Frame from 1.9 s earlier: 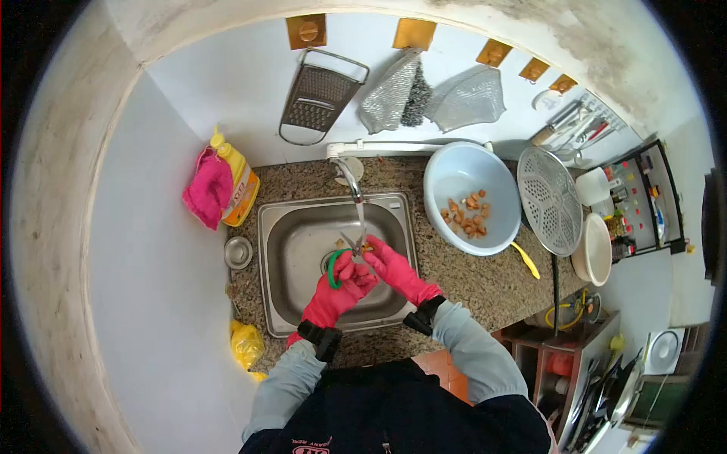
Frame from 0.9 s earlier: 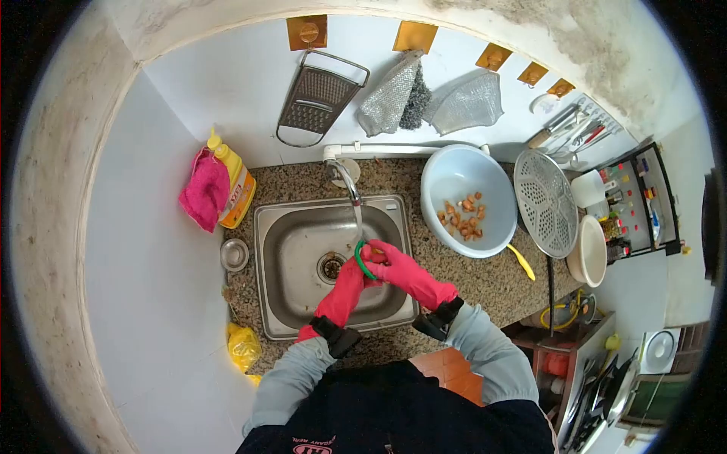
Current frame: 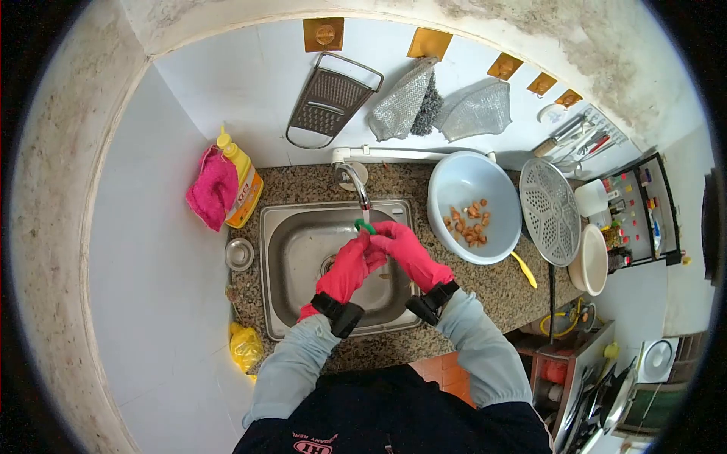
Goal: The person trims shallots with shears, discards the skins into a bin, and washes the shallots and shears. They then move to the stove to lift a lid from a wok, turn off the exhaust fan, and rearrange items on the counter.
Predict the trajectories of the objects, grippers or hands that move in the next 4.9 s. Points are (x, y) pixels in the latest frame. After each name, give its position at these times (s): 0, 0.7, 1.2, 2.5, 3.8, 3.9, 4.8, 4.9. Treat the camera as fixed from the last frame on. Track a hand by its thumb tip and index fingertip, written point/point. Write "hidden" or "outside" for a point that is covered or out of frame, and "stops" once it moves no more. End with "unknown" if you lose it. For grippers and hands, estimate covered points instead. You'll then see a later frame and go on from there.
green and yellow handled shears: (366, 229) (421, 285) (427, 302) (443, 307) (475, 323) (478, 326) (513, 330) (524, 328)
left hand: (360, 231)/(376, 236) (365, 186)/(371, 187) (357, 198)/(361, 203) (410, 177)/(404, 167) (447, 266)/(452, 251) (436, 262)/(441, 247) (380, 291)/(378, 274) (431, 307)/(432, 287)
right hand: (374, 236)/(371, 230) (433, 290)/(432, 282) (438, 308)/(439, 300) (453, 323)/(455, 316) (486, 336)/(487, 330) (489, 339)/(490, 332) (522, 341)/(523, 335) (532, 339)/(534, 333)

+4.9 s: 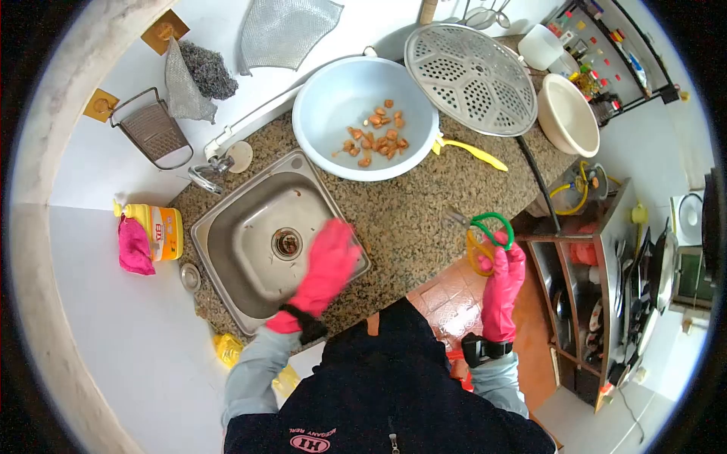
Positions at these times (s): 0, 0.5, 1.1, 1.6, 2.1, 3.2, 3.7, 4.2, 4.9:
green and yellow handled shears: (484, 237) (525, 215) (513, 209) (483, 201) (462, 213) (442, 230) (491, 235) (546, 248) (532, 230)
round beige sponge pad: (239, 157) (239, 157) (239, 157) (239, 157) (241, 151) (297, 248) hidden hidden hidden
left hand: (356, 250)/(348, 227) (468, 246)/(467, 218) (421, 217)/(415, 193) (237, 208)/(239, 203) (246, 163)/(228, 150) (285, 235)/(294, 238) (299, 227)/(295, 218) (495, 233)/(503, 216) (345, 216)/(337, 195)
right hand: (500, 249)/(503, 239) (541, 225)/(541, 216) (529, 220)/(530, 210) (503, 211)/(503, 201) (483, 228)/(485, 217) (463, 240)/(465, 229) (509, 248)/(510, 238) (561, 263)/(561, 255) (548, 243)/(548, 234)

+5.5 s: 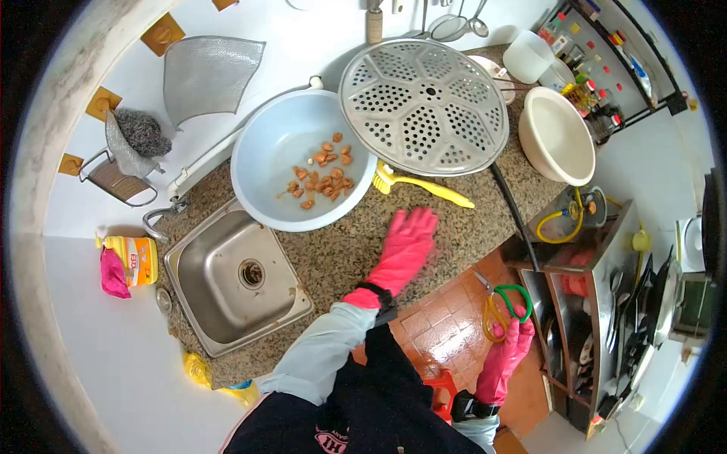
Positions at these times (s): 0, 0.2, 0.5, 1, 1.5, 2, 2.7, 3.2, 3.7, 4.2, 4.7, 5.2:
green and yellow handled shears: (502, 304) (492, 296) (482, 298) (468, 293) (457, 285) (443, 283) (438, 300) (426, 284) (440, 293) (413, 288) (394, 288) (379, 289)
round beige sponge pad: hidden hidden hidden hidden hidden (233, 255) (242, 244) (251, 248) (305, 312) hidden hidden hidden
light blue basin with shallots: (303, 160) (302, 160) (274, 176) (289, 168) stops
left hand: (429, 243)/(435, 219) (364, 230)/(362, 207) (294, 253)/(289, 239) (289, 247)/(290, 240) (337, 301)/(344, 279) (305, 303)/(299, 283) (255, 247)/(239, 236) (263, 253)/(264, 242) (314, 318)/(320, 314) (294, 307)/(301, 298) (249, 326)/(254, 320) (245, 335)/(252, 326)
right hand: (517, 320)/(522, 311) (507, 313)/(509, 304) (499, 317)/(503, 306) (487, 310)/(490, 298) (477, 300)/(480, 285) (462, 299)/(465, 284) (450, 318)/(460, 306) (444, 304)/(450, 288) (459, 309)/(463, 296) (432, 304)/(436, 289) (412, 301)/(415, 288) (400, 301)/(406, 287)

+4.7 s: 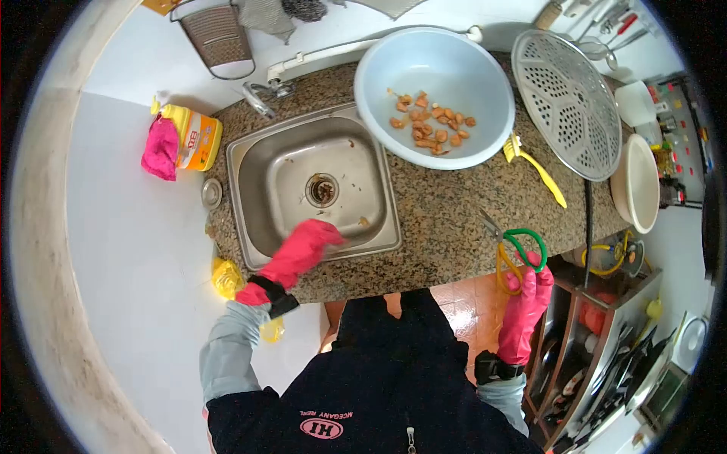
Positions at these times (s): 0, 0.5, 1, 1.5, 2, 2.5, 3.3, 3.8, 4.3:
green and yellow handled shears: (516, 252) (505, 248) (500, 243) (440, 232) (437, 227) (428, 227) (420, 247) (412, 257) (401, 238)
round beige sponge pad: hidden hidden hidden hidden (289, 96) (303, 155) hidden hidden (275, 95)
left hand: (325, 246)/(333, 241) (322, 256)/(339, 247) (320, 234)/(330, 220) (305, 185)/(303, 174) (291, 102)/(288, 77) (304, 154)/(308, 148) (303, 131)/(313, 117) (299, 147)/(298, 144) (285, 103)/(296, 93)
right hand: (532, 270)/(533, 259) (525, 266)/(528, 255) (519, 262)/(523, 249) (462, 248)/(465, 236) (454, 245)/(459, 234) (444, 244)/(450, 233) (433, 268)/(446, 258) (422, 278)/(431, 271) (413, 260)/(424, 251)

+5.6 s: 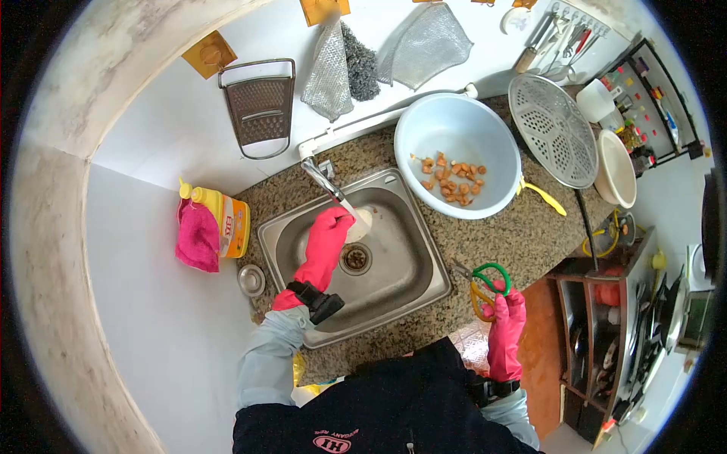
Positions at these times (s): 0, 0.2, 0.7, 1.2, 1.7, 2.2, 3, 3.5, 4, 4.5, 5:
green and yellow handled shears: (484, 284) (485, 286) (495, 289) (499, 289) (486, 286) (392, 233) (356, 251) (416, 276) (439, 283) (443, 289) (463, 291)
round beige sponge pad: (359, 225) (366, 227) (370, 232) (372, 218) (339, 237) (304, 266) (300, 258) (317, 236) (333, 217) (354, 313) hidden
left hand: (350, 218)/(352, 215) (353, 219)/(354, 217) (351, 220)/(361, 215) (355, 205)/(365, 198) (326, 221)/(325, 202) (294, 258)/(293, 239) (294, 248)/(295, 232) (333, 197)/(341, 186) (326, 203)/(335, 195) (358, 314)/(352, 312) (352, 300)/(357, 300)
right hand: (500, 296)/(501, 288) (501, 297)/(502, 289) (511, 300)/(510, 292) (516, 298)/(515, 290) (503, 297)/(504, 287) (410, 228)/(408, 220) (383, 272)/(360, 260) (430, 296)/(426, 280) (454, 300)/(454, 284) (457, 304)/(455, 290) (482, 301)/(482, 293)

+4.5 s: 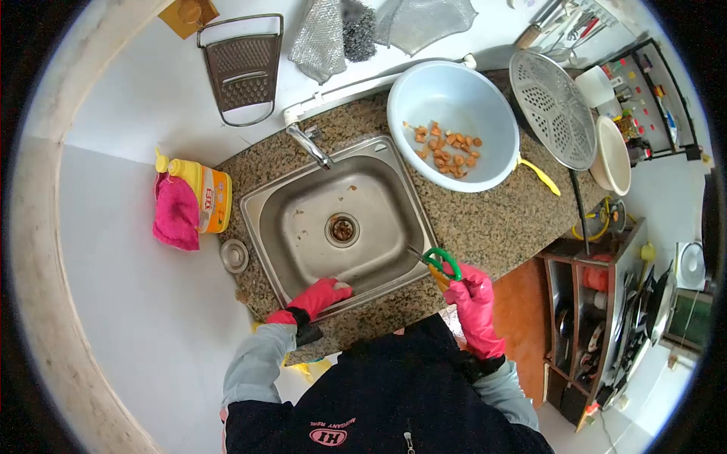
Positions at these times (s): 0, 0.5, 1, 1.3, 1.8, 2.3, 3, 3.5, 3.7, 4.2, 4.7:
green and yellow handled shears: (438, 266) (458, 268) (458, 274) (459, 278) (456, 277) (459, 266) (486, 254) (585, 251) (608, 253) (599, 280) (590, 308)
round beige sponge pad: (342, 288) hidden hidden hidden hidden (336, 259) (376, 277) (474, 270) (481, 263) stops
left hand: (347, 289)/(339, 286) (340, 274)/(345, 274) (340, 248)/(340, 262) (338, 245)/(336, 261) (369, 273)/(368, 257) (335, 257)/(344, 249) (375, 264)/(381, 252) (478, 258)/(479, 244) (482, 251)/(482, 231) (519, 248)/(515, 239) (574, 302)/(571, 293)
right hand: (453, 282)/(450, 266) (478, 279)/(478, 270) (478, 287)/(479, 276) (478, 289)/(479, 279) (476, 288)/(476, 278) (492, 270)/(487, 262) (508, 250)/(502, 241) (597, 252)/(592, 244) (616, 257)/(614, 251) (609, 284)/(607, 278) (592, 317)/(589, 310)

